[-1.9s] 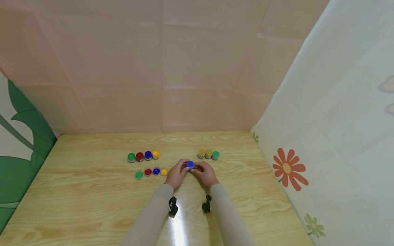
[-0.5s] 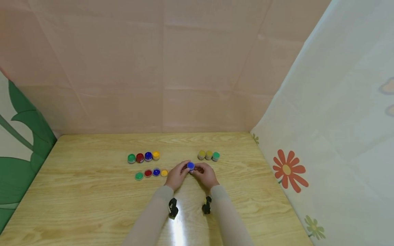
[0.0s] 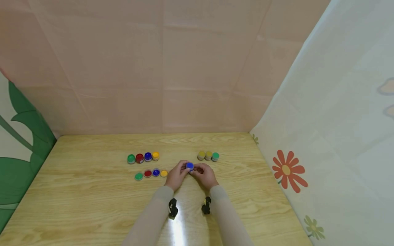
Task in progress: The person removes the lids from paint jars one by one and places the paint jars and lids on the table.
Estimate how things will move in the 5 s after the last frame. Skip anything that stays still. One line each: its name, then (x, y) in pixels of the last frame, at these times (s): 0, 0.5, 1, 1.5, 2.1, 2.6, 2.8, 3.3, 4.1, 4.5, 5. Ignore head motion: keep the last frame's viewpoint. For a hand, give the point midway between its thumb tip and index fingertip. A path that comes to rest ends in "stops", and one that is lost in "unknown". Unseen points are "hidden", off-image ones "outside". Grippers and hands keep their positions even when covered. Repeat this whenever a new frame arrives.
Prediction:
blue paint jar: (190, 169) (190, 168) (191, 169) (189, 169) (190, 166) (192, 163) (191, 162) (192, 158) stops
blue jar lid: (190, 165) (190, 165) (191, 165) (187, 161) (184, 164) (186, 172) (190, 175) (191, 174) (190, 172) (190, 172) hidden
left hand: (199, 165) (198, 164) (200, 165) (197, 161) (195, 162) (199, 171) (202, 175) (201, 174) (200, 171) (199, 172) (209, 165)
right hand: (201, 169) (201, 170) (201, 169) (201, 169) (200, 167) (204, 165) (203, 165) (204, 163) (204, 163) (206, 165) (216, 160)

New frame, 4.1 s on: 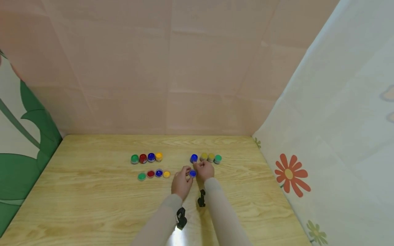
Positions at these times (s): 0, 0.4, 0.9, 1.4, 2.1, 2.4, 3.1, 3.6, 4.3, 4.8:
ochre paint jar: (204, 157) (204, 157) (204, 157) (204, 159) (205, 160) (204, 163) (203, 168) stops
ochre jar lid: (204, 155) (204, 155) (204, 155) (204, 156) (205, 158) (204, 161) (204, 165) stops
left hand: (203, 172) (201, 173) (211, 167) (214, 160) (215, 164) (213, 165) (211, 169) (213, 165) stops
right hand: (206, 165) (208, 167) (218, 162) (219, 162) (219, 164) (219, 166) (214, 168) stops

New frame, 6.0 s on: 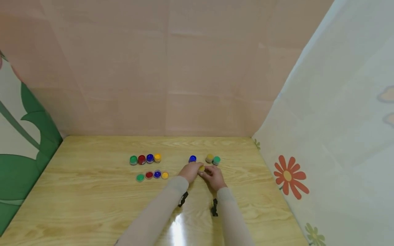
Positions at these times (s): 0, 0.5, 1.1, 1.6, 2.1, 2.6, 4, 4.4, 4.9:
ochre paint jar: (201, 172) (201, 171) (201, 171) (201, 170) (202, 171) (202, 171) (203, 166) (202, 164) (201, 162)
ochre jar lid: (202, 168) (202, 168) (202, 168) (202, 167) (203, 167) (202, 167) (197, 171) (198, 175) (198, 175)
left hand: (213, 168) (211, 169) (213, 167) (212, 167) (214, 168) (214, 167) (211, 169) (210, 176) (208, 174)

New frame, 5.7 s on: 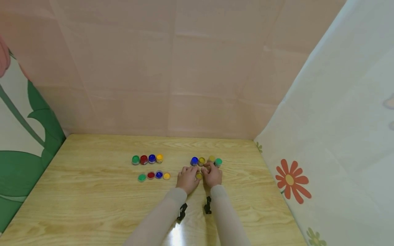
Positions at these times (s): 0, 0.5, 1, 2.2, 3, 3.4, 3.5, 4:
ochre paint jar with lid: (212, 159) (212, 159) (212, 159) (212, 165) (208, 170) stops
left hand: (210, 175) (212, 173) (218, 168) stops
right hand: (214, 167) (218, 168) (228, 156) (224, 166) (219, 172) stops

